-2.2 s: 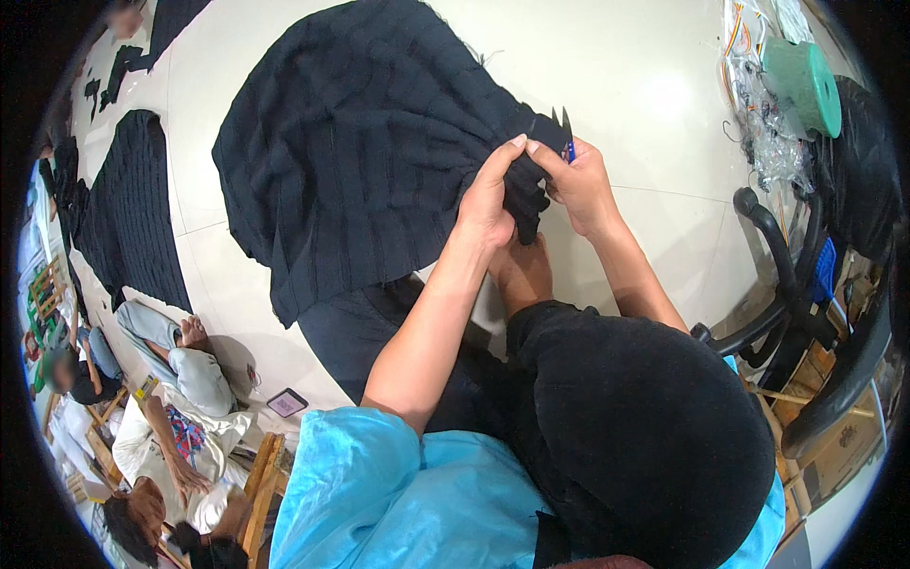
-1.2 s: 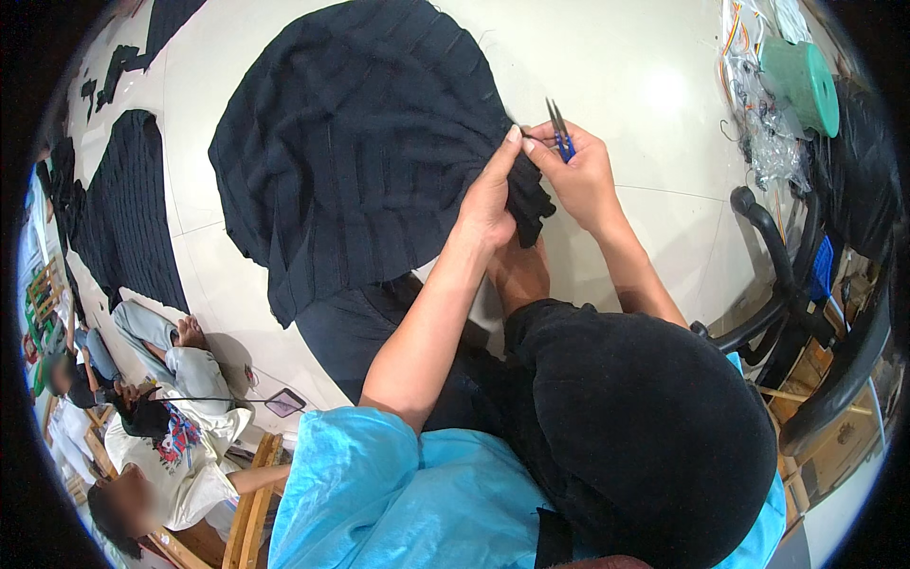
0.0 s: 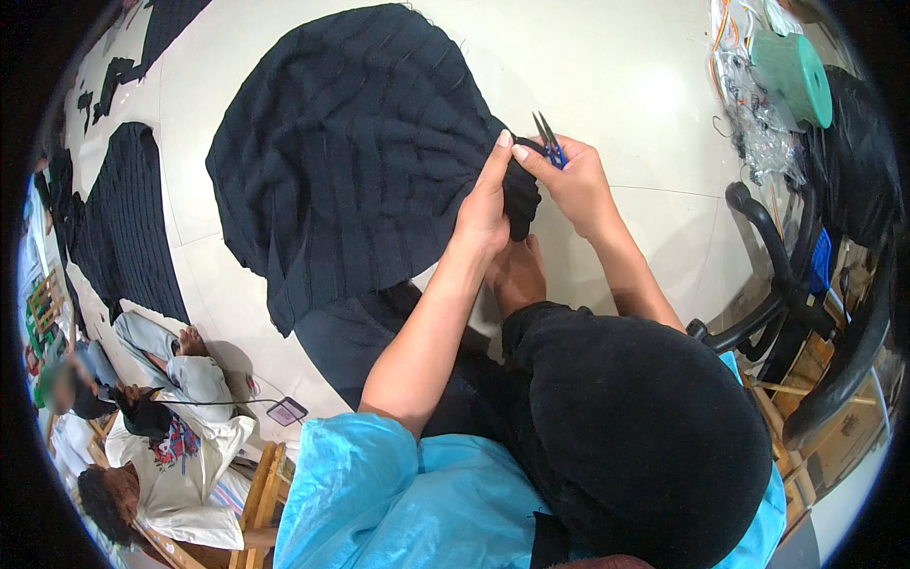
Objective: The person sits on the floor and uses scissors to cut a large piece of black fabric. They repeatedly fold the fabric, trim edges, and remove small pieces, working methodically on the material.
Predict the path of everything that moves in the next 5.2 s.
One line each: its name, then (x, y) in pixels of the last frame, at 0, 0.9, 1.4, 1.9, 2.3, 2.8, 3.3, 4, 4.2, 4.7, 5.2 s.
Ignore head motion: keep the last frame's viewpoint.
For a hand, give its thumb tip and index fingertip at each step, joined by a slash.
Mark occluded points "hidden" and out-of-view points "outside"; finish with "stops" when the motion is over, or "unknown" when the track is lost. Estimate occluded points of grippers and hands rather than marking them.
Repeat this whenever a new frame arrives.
large black striped fabric piece: (358, 159) (399, 105) (392, 115) (398, 115) (385, 110) (431, 242) (435, 237) (391, 244) (391, 239) (397, 224) (405, 221)
blue thread snips: (550, 142) (682, 4) (638, 189) (667, 219) stops
left hand: (502, 136)/(523, 144) (518, 153)/(534, 157) (559, 241)/(563, 248) (356, 237)/(305, 212) (243, 264)/(250, 272) (384, 263)/(366, 219) (289, 74)/(276, 73) (550, 148)/(535, 137) (528, 138)/(515, 137) (524, 131)/(514, 137) (531, 133)/(525, 142)
right hand: (526, 146)/(529, 151) outside (627, 186)/(640, 178) (557, 198)/(569, 195) (536, 157)/(535, 153) (614, 226)/(612, 204) (631, 246)/(622, 239) (560, 176)/(554, 145) (541, 188)/(537, 169) (550, 175)/(542, 174) (552, 163)/(544, 162)

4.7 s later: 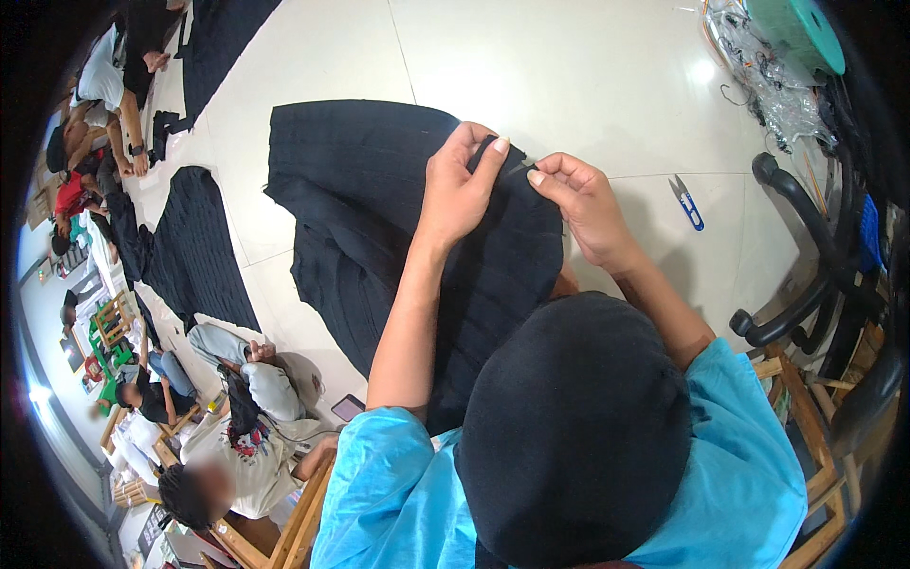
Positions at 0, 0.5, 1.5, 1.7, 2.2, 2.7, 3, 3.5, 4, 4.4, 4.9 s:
left hand: (503, 143)/(499, 149) (512, 143)/(511, 151) (513, 149)/(515, 154) (522, 164)/(521, 163) (527, 175)/(522, 170) (528, 177)/(524, 172) (528, 176)/(524, 171) (529, 169)/(527, 171) (530, 171)/(529, 171) stops
right hand: (533, 178)/(527, 178) (536, 166)/(530, 167) (539, 180)/(529, 176) (541, 180)/(532, 176) (546, 176)/(538, 181) (546, 178)/(541, 183) (545, 182)/(541, 186) (547, 180)/(541, 184) (548, 179)/(541, 184) stops

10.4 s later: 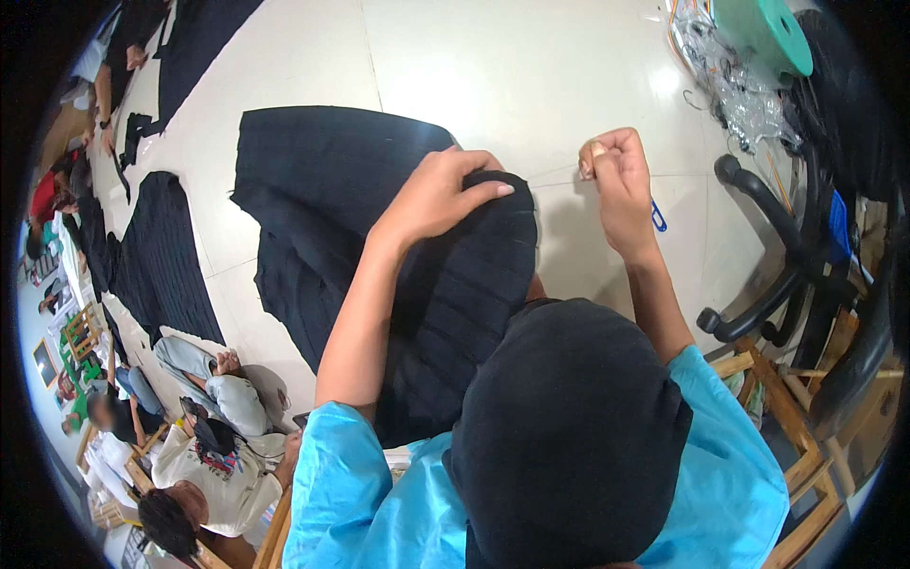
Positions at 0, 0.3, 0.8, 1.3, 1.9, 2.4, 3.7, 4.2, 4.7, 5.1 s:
large black striped fabric piece: (381, 259) (343, 241) (357, 248) (359, 273) (359, 257) (351, 252) (380, 246) (386, 245) (378, 253) (395, 253)
left hand: (506, 196)/(497, 185) (528, 203)/(523, 184) (519, 201)/(509, 182) (522, 221)/(504, 201) (519, 203)/(510, 187) (494, 217)/(488, 197) (462, 208)/(463, 194) (464, 208)/(466, 188) (441, 192)/(439, 175) (471, 203)/(463, 187)
right hand: (586, 153)/(587, 152) (595, 153)/(597, 153) (607, 182)/(612, 182) (550, 197)/(579, 212) (633, 155)/(637, 176) (512, 211)/(543, 213) (621, 207)/(637, 221) (553, 134)/(556, 137) (523, 199)/(543, 196) (603, 218)/(622, 207)

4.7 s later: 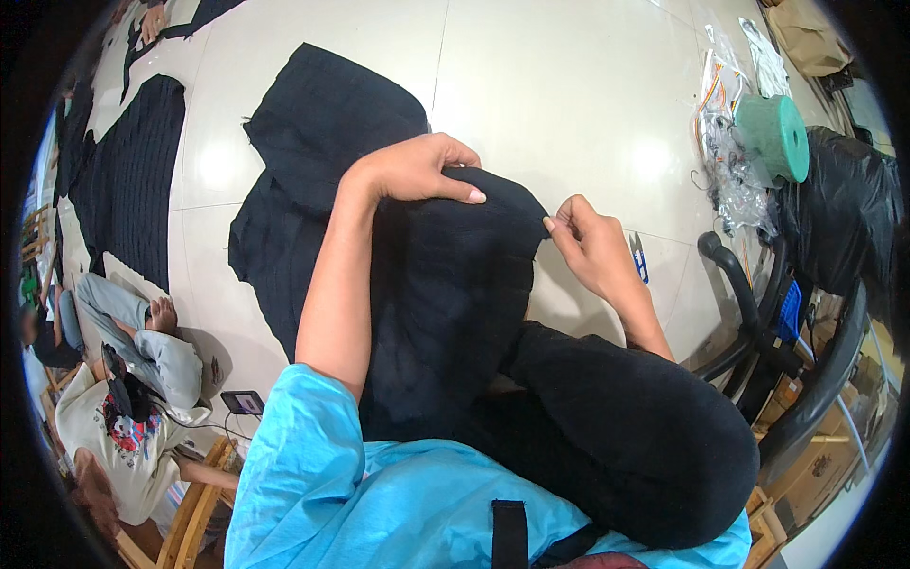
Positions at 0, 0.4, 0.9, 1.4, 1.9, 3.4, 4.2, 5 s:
left hand: (480, 198)/(474, 181) (505, 217)/(494, 200) (463, 215)/(461, 189) (480, 162)/(460, 171) (483, 158)/(468, 162) (468, 156)/(459, 154) (417, 133)/(401, 142) (458, 147)/(444, 151)
right hand: (553, 226)/(569, 229) (611, 260)/(629, 255) (641, 223)/(639, 232) (597, 192)/(602, 197) (611, 244)/(637, 268) (704, 323)/(724, 340) (743, 187)/(742, 192) (796, 131)/(796, 119)

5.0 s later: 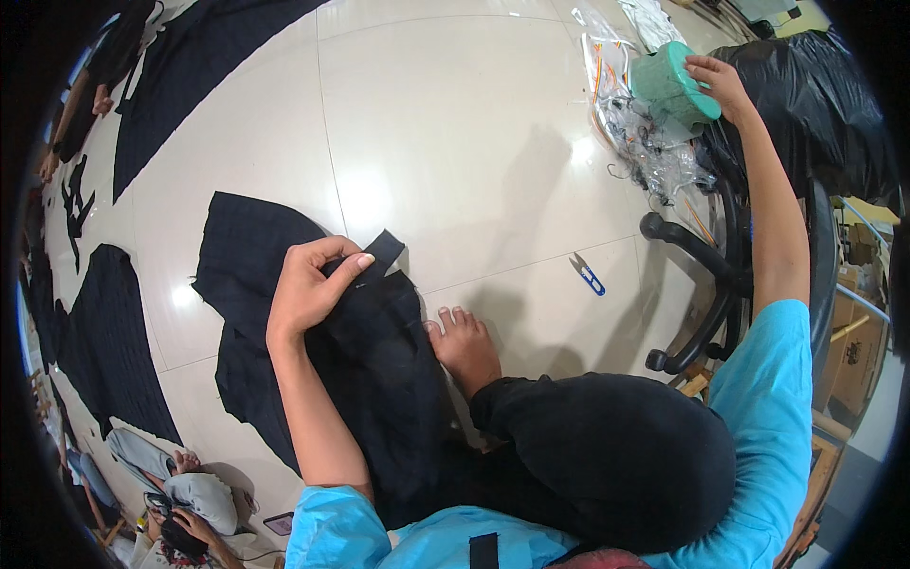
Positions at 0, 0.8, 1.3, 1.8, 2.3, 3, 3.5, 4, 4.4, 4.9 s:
large black striped fabric piece: (344, 349) (342, 352) (340, 356) (343, 352) (324, 362) (328, 354) stops
left hand: (368, 257)/(360, 263) (366, 259)/(358, 265) (366, 264)/(358, 269) (382, 261)/(372, 266) (385, 240)/(380, 255) (387, 236)/(384, 250) (399, 237)/(394, 250) stops
right hand: (692, 73)/(688, 61) (664, 75)/(652, 58) (682, 86)/(669, 81) (696, 46)/(650, 44) (415, 313)/(408, 266) (397, 289)/(394, 287) (399, 279)/(402, 284) (403, 275)/(403, 282) (399, 278)/(394, 285) (408, 272)/(403, 280)

